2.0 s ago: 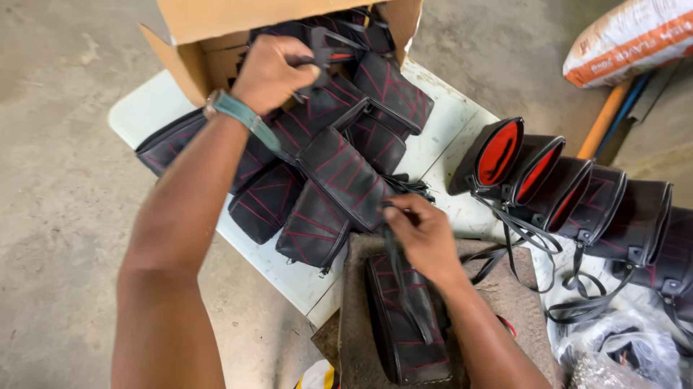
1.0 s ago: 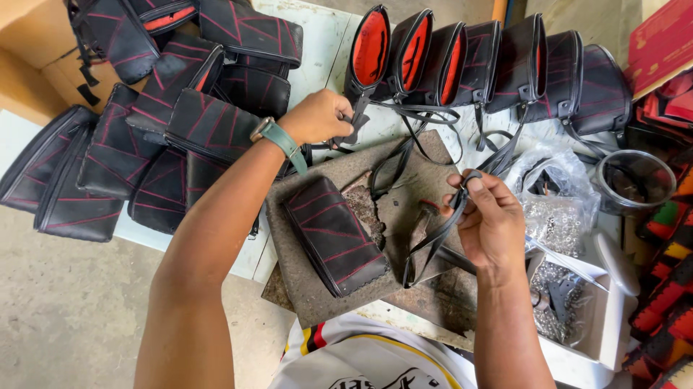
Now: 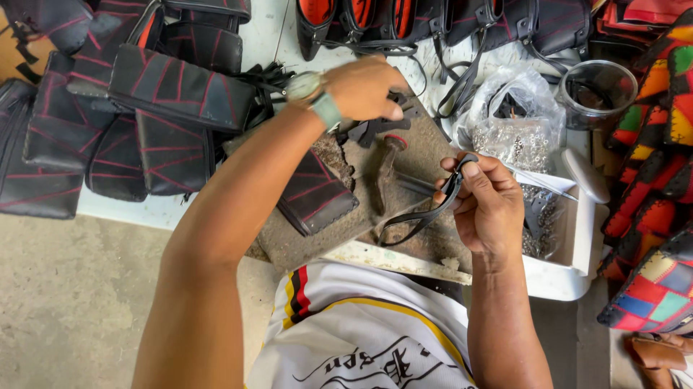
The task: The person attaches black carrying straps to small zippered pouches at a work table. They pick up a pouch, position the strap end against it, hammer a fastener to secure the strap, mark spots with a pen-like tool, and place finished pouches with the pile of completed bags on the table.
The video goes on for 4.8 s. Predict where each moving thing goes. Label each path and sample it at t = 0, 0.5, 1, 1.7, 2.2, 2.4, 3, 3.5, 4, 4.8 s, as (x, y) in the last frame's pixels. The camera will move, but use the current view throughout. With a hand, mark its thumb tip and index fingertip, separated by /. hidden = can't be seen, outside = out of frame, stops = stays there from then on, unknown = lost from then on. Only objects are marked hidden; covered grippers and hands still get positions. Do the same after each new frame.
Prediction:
black zippered pouch with red stitching: (314, 194) (296, 177) (328, 184) (326, 182) (333, 184) (334, 187) (339, 193) (342, 193) (341, 193) (349, 172)
black wrist strap with end tab: (430, 209) (424, 236) (386, 251) (365, 268) (368, 268) (367, 272) (345, 268) (352, 266) (350, 264) (356, 229)
bunch of black straps with leather tabs: (381, 121) (365, 125) stops
pale blue pen: (544, 185) (544, 185) (544, 185) (544, 185) (544, 185) (544, 185) (544, 185) (517, 178) (515, 173) (515, 173)
left hand: (402, 116)/(405, 86) (315, 245)/(304, 219) (313, 213)/(314, 227) (343, 239)/(346, 237) (347, 236)/(345, 242) (350, 239)/(352, 242) (329, 231)/(333, 226) (329, 227)/(332, 225) (328, 229)/(332, 220) (337, 178)/(341, 182)
right hand: (474, 167)/(468, 162) (445, 205)/(443, 203) (405, 225)/(402, 217) (362, 238)/(379, 222) (372, 238)/(392, 229) (364, 241)/(386, 231) (497, 211)/(503, 204) (511, 219)/(512, 200) (527, 216)/(522, 212) (528, 209)/(532, 207)

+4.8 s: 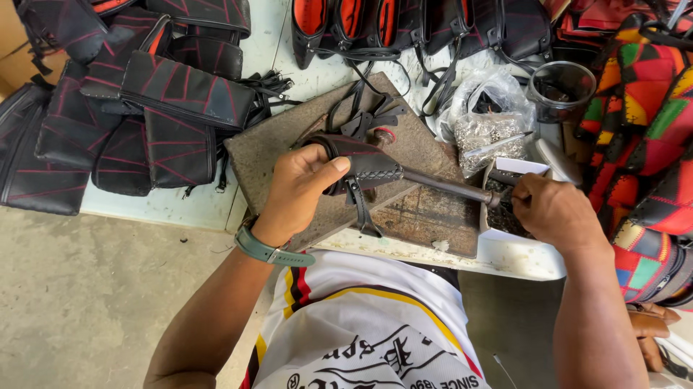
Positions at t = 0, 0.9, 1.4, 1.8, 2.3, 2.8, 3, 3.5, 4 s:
black zippered pouch with red stitching: (352, 164) (353, 138) (342, 127) (357, 175) (359, 172) (380, 166) (368, 162) (369, 169) (365, 178)
black wrist strap with end tab: (362, 211) (387, 213) (391, 219) (403, 242) (395, 246) (384, 140) (380, 134) (377, 142) (375, 145)
left hand: (343, 163)/(346, 168) (380, 184)/(382, 178) (392, 200)/(384, 193) (401, 233)/(395, 231) (354, 199)/(362, 161) (364, 184)/(364, 179) (363, 181)/(362, 177) (370, 191)/(364, 189) (357, 184)/(363, 188)
right hand: (519, 197)/(523, 196) (395, 183)/(413, 161) (401, 200)/(415, 166) (406, 223)/(412, 189) (393, 197)/(383, 173) (402, 177)/(427, 148) (387, 181)/(389, 168) (384, 190)/(395, 172) (380, 190)/(380, 178)

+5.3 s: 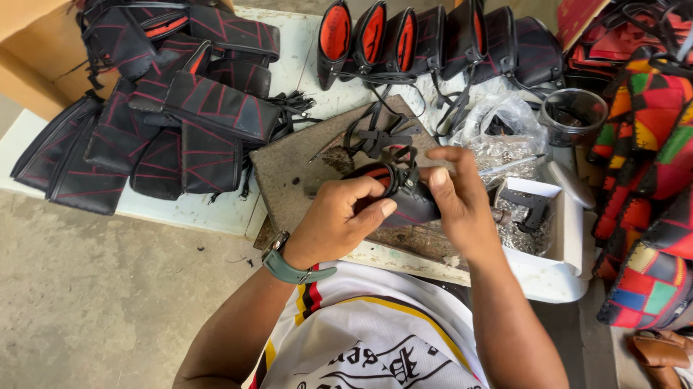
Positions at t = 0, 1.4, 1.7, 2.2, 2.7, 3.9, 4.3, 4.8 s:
black zippered pouch with red stitching: (395, 194) (372, 171) (371, 170) (395, 161) (393, 173) (376, 194) (379, 208) (382, 207)
black wrist strap with end tab: (403, 162) (376, 136) (390, 119) (378, 119) (391, 137) (420, 179) (401, 181) (433, 151)
left hand: (391, 207)/(382, 207) (342, 154)/(349, 159) (320, 145)/(336, 145) (374, 165)/(369, 168) (389, 175)/(383, 173) (412, 223)/(411, 216) (391, 209)/(381, 193) (395, 189)/(379, 187)
right hand: (427, 174)/(426, 154) (527, 227)/(525, 229) (520, 221)/(519, 222) (499, 195)/(503, 188) (402, 196)/(418, 186) (420, 214)/(453, 166) (402, 213)/(416, 166) (441, 151)/(439, 137)

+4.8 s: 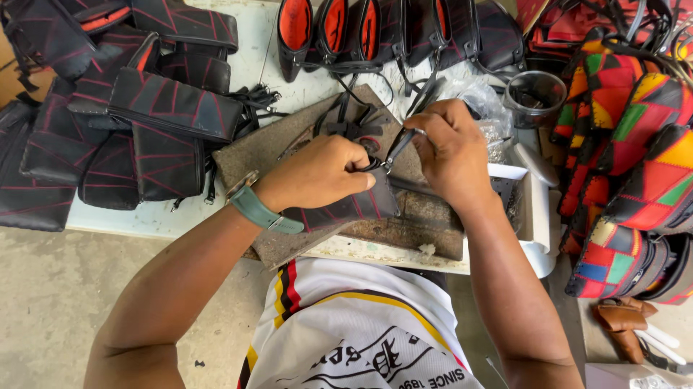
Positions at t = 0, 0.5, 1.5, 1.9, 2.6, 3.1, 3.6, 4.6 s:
black zippered pouch with red stitching: (355, 201) (380, 215) (315, 299) (311, 295) (291, 300) (287, 303) (275, 289) (290, 288)
black wrist strap with end tab: (403, 140) (422, 182) (371, 269) (368, 263) (346, 262) (345, 265) (334, 266) (352, 271)
short metal punch rod: (300, 192) (300, 192) (300, 192) (300, 192) (300, 192) (326, 159) (243, 233) (278, 269)
square gray work slab: (323, 173) (323, 173) (316, 171) (329, 159) stops
left hand: (367, 182)/(351, 180) (379, 196)/(369, 191) (289, 263)/(288, 235) (243, 226)/(225, 228) (251, 264)/(233, 292) (320, 161)/(322, 152) (262, 240)/(264, 228) (280, 276)/(283, 258)
right hand: (411, 140)/(408, 125) (433, 192)/(439, 163) (357, 325)/(362, 307) (351, 320)/(356, 300) (327, 325)/(328, 302) (325, 332)/(322, 310) (305, 317)/(303, 300) (380, 214)/(392, 191)

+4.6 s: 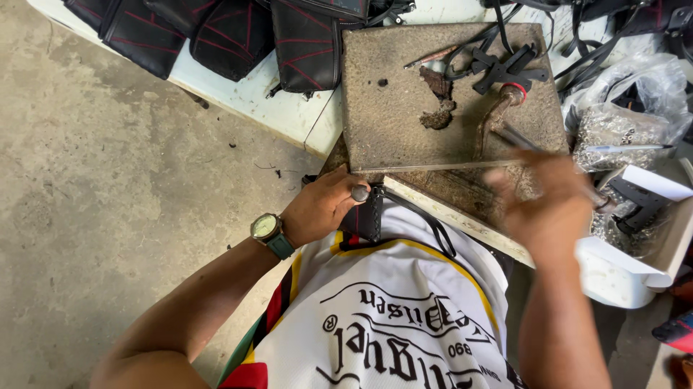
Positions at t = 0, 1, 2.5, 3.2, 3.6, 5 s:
black wrist strap with end tab: (428, 224) (432, 226) (405, 206) (335, 148) (335, 141) (279, 192)
metal-handled claw hammer: (525, 143) (428, 174) (529, 136) stops
short metal punch rod: (360, 193) (355, 193) (342, 168) (336, 180) (331, 178) (345, 170)
left hand: (354, 201)/(363, 185) (359, 199)/(367, 179) (349, 177)/(351, 175) (340, 185)/(347, 179) (332, 188)/(340, 182) (354, 191)/(351, 178)
right hand: (486, 177)/(512, 157) (579, 160)/(592, 164) (418, 210)/(418, 199) (380, 255)/(392, 235) (353, 252)/(345, 236) (355, 230)/(348, 203)

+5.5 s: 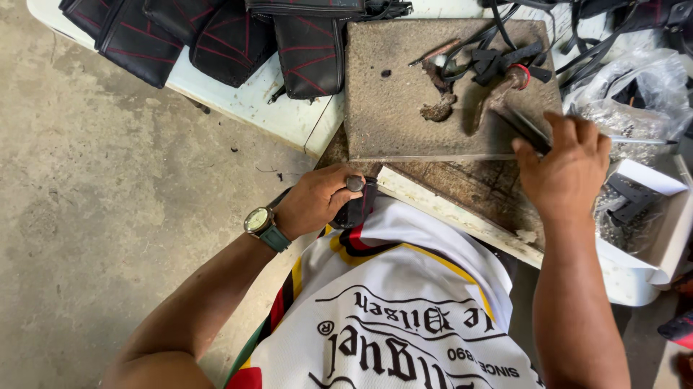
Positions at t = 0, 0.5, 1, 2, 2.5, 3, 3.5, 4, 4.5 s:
black zippered pouch with red stitching: (353, 207) (351, 205) (350, 207) (355, 204) (353, 211) (497, 99) (511, 71) (441, 49) (435, 121)
black wrist strap with end tab: (281, 197) (280, 195) (283, 193) (303, 204) (314, 212) (409, 152) (537, 71) (622, 115) hidden
metal-handled claw hammer: (525, 128) (563, 105) (548, 122) (524, 147) stops
short metal punch rod: (354, 185) (358, 181) (361, 178) (343, 180) (376, 94) hidden hidden hidden hidden
left hand: (358, 193)/(359, 178) (357, 190)/(359, 176) (357, 189)/(358, 178) (351, 188)/(352, 180) (372, 115)/(359, 106) (415, 59)/(408, 61) (492, 67)/(510, 25) (390, 19)/outside (392, 68)/(411, 46)
right hand: (520, 146)/(547, 120) (507, 139)/(529, 138) (675, 149)/outside (363, 245)/(345, 236) (391, 255)/(389, 249) (552, 174)/(600, 162) (526, 142)/(624, 100) (691, 105)/(639, 103) (446, 228)/(469, 168)

